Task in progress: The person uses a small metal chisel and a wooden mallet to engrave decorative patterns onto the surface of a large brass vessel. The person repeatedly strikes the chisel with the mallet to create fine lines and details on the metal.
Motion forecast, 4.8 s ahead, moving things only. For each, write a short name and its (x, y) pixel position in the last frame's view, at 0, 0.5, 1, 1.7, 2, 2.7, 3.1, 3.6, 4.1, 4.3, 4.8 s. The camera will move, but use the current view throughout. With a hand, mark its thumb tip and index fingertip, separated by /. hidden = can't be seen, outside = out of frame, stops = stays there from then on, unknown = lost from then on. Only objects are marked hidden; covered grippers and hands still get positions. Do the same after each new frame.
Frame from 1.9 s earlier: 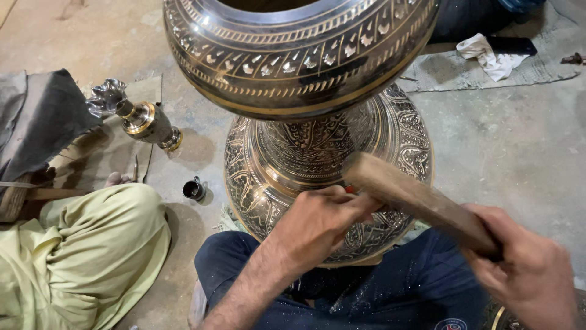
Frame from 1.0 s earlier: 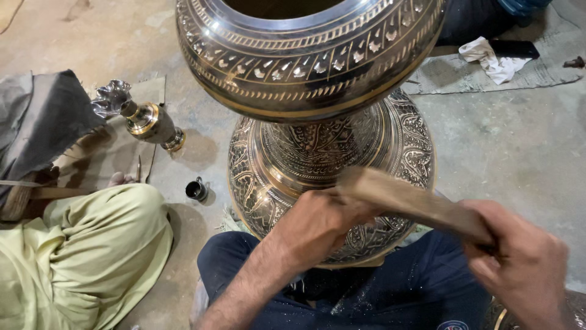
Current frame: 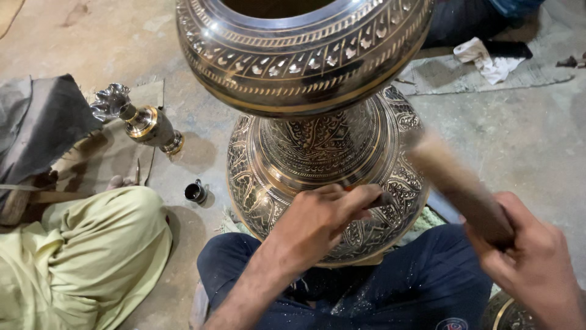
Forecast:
wooden mallet stick: (461, 188) (411, 199) (401, 199) (427, 202) (463, 175) (396, 247) (412, 246) (410, 252) (424, 225) (379, 219) (357, 226)
small metal chisel with red band: (364, 193) (352, 197) (354, 198) (357, 198) (359, 197) (235, 226) (191, 279) (251, 220) (320, 222) (318, 231) (314, 253)
left hand: (356, 213)/(375, 196) (346, 214)/(359, 194) (341, 216)/(362, 197) (335, 227)/(365, 192) (346, 214)/(368, 188) (242, 243)/(232, 226) (209, 279)/(200, 270) (264, 235)/(256, 213) (329, 220)/(318, 204) (327, 230)/(319, 217) (325, 232)/(324, 224)
right hand: (473, 236)/(481, 214) (460, 242)/(457, 195) (460, 241)/(443, 197) (457, 238)/(451, 190) (478, 228)/(492, 180) (424, 299)/(413, 245) (409, 313)/(411, 287) (412, 311)/(416, 274) (466, 267)/(456, 232) (469, 249)/(457, 204) (416, 228)/(400, 184)

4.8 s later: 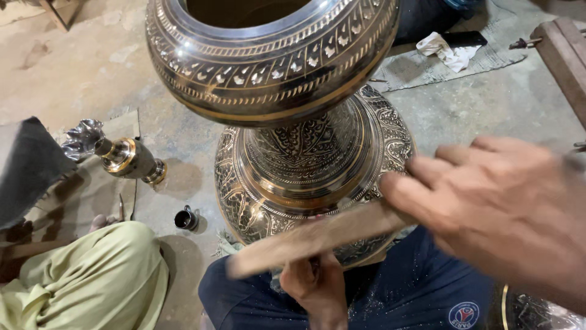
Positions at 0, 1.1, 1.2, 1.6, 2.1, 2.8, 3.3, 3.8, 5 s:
wooden mallet stick: (353, 225) (316, 246) (334, 233) (305, 229) (312, 255) (329, 252) (336, 249) (329, 240) (325, 270)
small metal chisel with red band: (315, 259) (310, 270) (312, 267) (315, 269) (320, 272) hidden hidden hidden (315, 238)
left hand: (323, 236)/(321, 228) (321, 235)/(315, 231) (329, 238)/(316, 231) (319, 235)/(313, 230) (328, 243)/(302, 230) (323, 245)/(313, 228) (327, 247)/(321, 226) (323, 241)/(313, 228) (320, 248)/(314, 228)
right hand: (409, 218)/(387, 179) (392, 197)/(386, 183) (395, 195)/(387, 181) (407, 194)/(393, 174) (395, 206)/(381, 184) (401, 201)/(392, 182) (400, 201)/(389, 177) (421, 205)/(415, 183) (429, 249)/(425, 224)

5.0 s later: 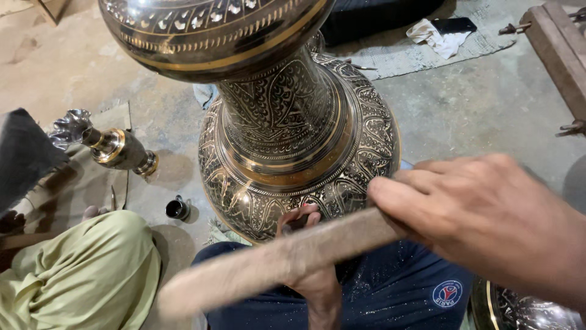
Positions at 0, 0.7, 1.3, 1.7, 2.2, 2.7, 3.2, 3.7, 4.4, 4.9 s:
wooden mallet stick: (307, 249) (307, 257) (343, 238) (361, 231) (402, 183) (443, 221) (449, 183) (380, 186) (376, 183) (419, 169)
small metal chisel with red band: (299, 221) (304, 220) (305, 217) (310, 216) (252, 209) (321, 181) (322, 181) (322, 196) (327, 194) (327, 194)
left hand: (305, 230)/(299, 212) (319, 225)/(303, 210) (321, 230)/(302, 213) (323, 233)/(307, 217) (257, 218)/(243, 204) (323, 201)/(327, 172) (324, 204)/(328, 177) (318, 204)/(327, 184) (325, 206)/(325, 195) (323, 211)/(336, 193)
right hand: (407, 225)/(403, 201) (413, 212)/(414, 197) (404, 211)/(406, 198) (416, 219)/(417, 205) (426, 222)/(430, 201) (426, 263)/(433, 251) (448, 227)/(454, 174) (425, 217)/(414, 173) (442, 209)/(422, 171) (424, 245)/(439, 207)

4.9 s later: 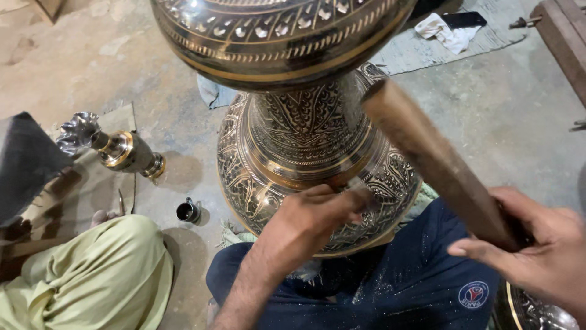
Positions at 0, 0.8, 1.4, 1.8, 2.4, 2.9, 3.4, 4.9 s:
wooden mallet stick: (444, 170) (461, 217) (476, 219) (412, 214) (389, 245) (424, 238) (458, 235) (454, 236)
small metal chisel with red band: (357, 197) (362, 203) (364, 204) (343, 192) (307, 171) (264, 169) (350, 199) (368, 220)
left hand: (353, 215)/(368, 196) (343, 220)/(365, 199) (347, 219)/(366, 206) (345, 219)/(365, 206) (307, 185)/(314, 172) (274, 194)/(269, 161) (354, 222)/(358, 195) (348, 233)/(370, 213)
right hand: (452, 247)/(465, 208) (450, 254)/(456, 232) (451, 247)/(457, 232) (458, 251)/(455, 227) (412, 300)/(410, 278) (399, 289)/(410, 279) (454, 264)/(436, 244) (445, 271)/(459, 240)

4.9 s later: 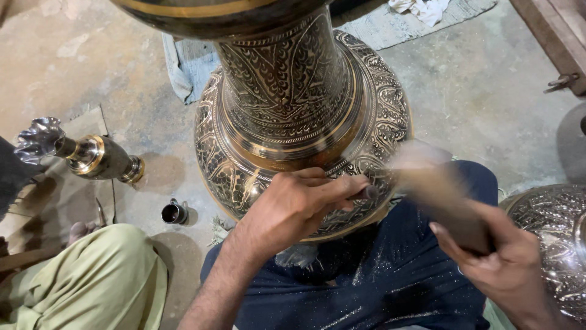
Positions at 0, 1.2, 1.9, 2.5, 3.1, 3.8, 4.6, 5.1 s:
wooden mallet stick: (445, 200) (415, 200) (415, 162) (378, 167) (348, 182) (329, 199) (343, 206) (375, 192)
small metal chisel with red band: (359, 188) (348, 202) (330, 176) (319, 189) hidden hidden hidden hidden
left hand: (340, 204)/(360, 180) (342, 209)/(358, 183) (336, 185)/(334, 169) (332, 190)/(326, 180) (322, 204)/(317, 191) (324, 204)/(327, 185) (320, 204)/(323, 196) (324, 203)/(328, 194)
right hand: (439, 235)/(450, 203) (448, 238)/(450, 207) (470, 187)/(468, 161) (458, 184)/(452, 156) (452, 191)/(417, 150) (454, 197)/(407, 161) (441, 189)/(410, 155) (465, 194)/(438, 154)

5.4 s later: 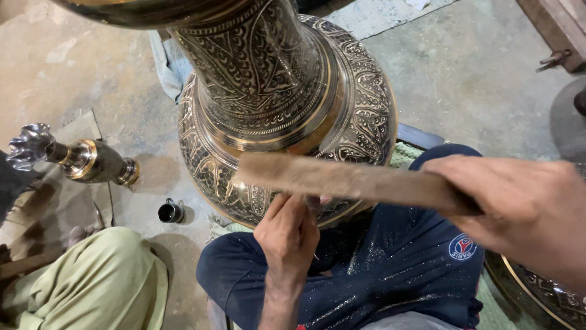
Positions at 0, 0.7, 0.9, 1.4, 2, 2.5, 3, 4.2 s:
wooden mallet stick: (362, 182) (352, 221) (356, 238) (358, 226) (376, 185) (392, 180) (367, 199) (398, 167)
small metal chisel with red band: (312, 200) (316, 194) (317, 194) (320, 191) (318, 196) (317, 201) (310, 180) (315, 189)
left hand: (310, 202)/(315, 191) (317, 213)/(317, 197) (319, 210)/(319, 190) (315, 209)/(315, 190) (306, 195)/(308, 193) (309, 198)/(317, 188) (313, 215)/(312, 198) (306, 200)/(311, 184)
right hand: (432, 218)/(428, 182) (440, 215)/(429, 185) (437, 219)/(422, 186) (448, 195)/(415, 172) (436, 200)/(431, 176) (448, 213)/(448, 187) (457, 213)/(449, 189) (465, 202)/(461, 180)

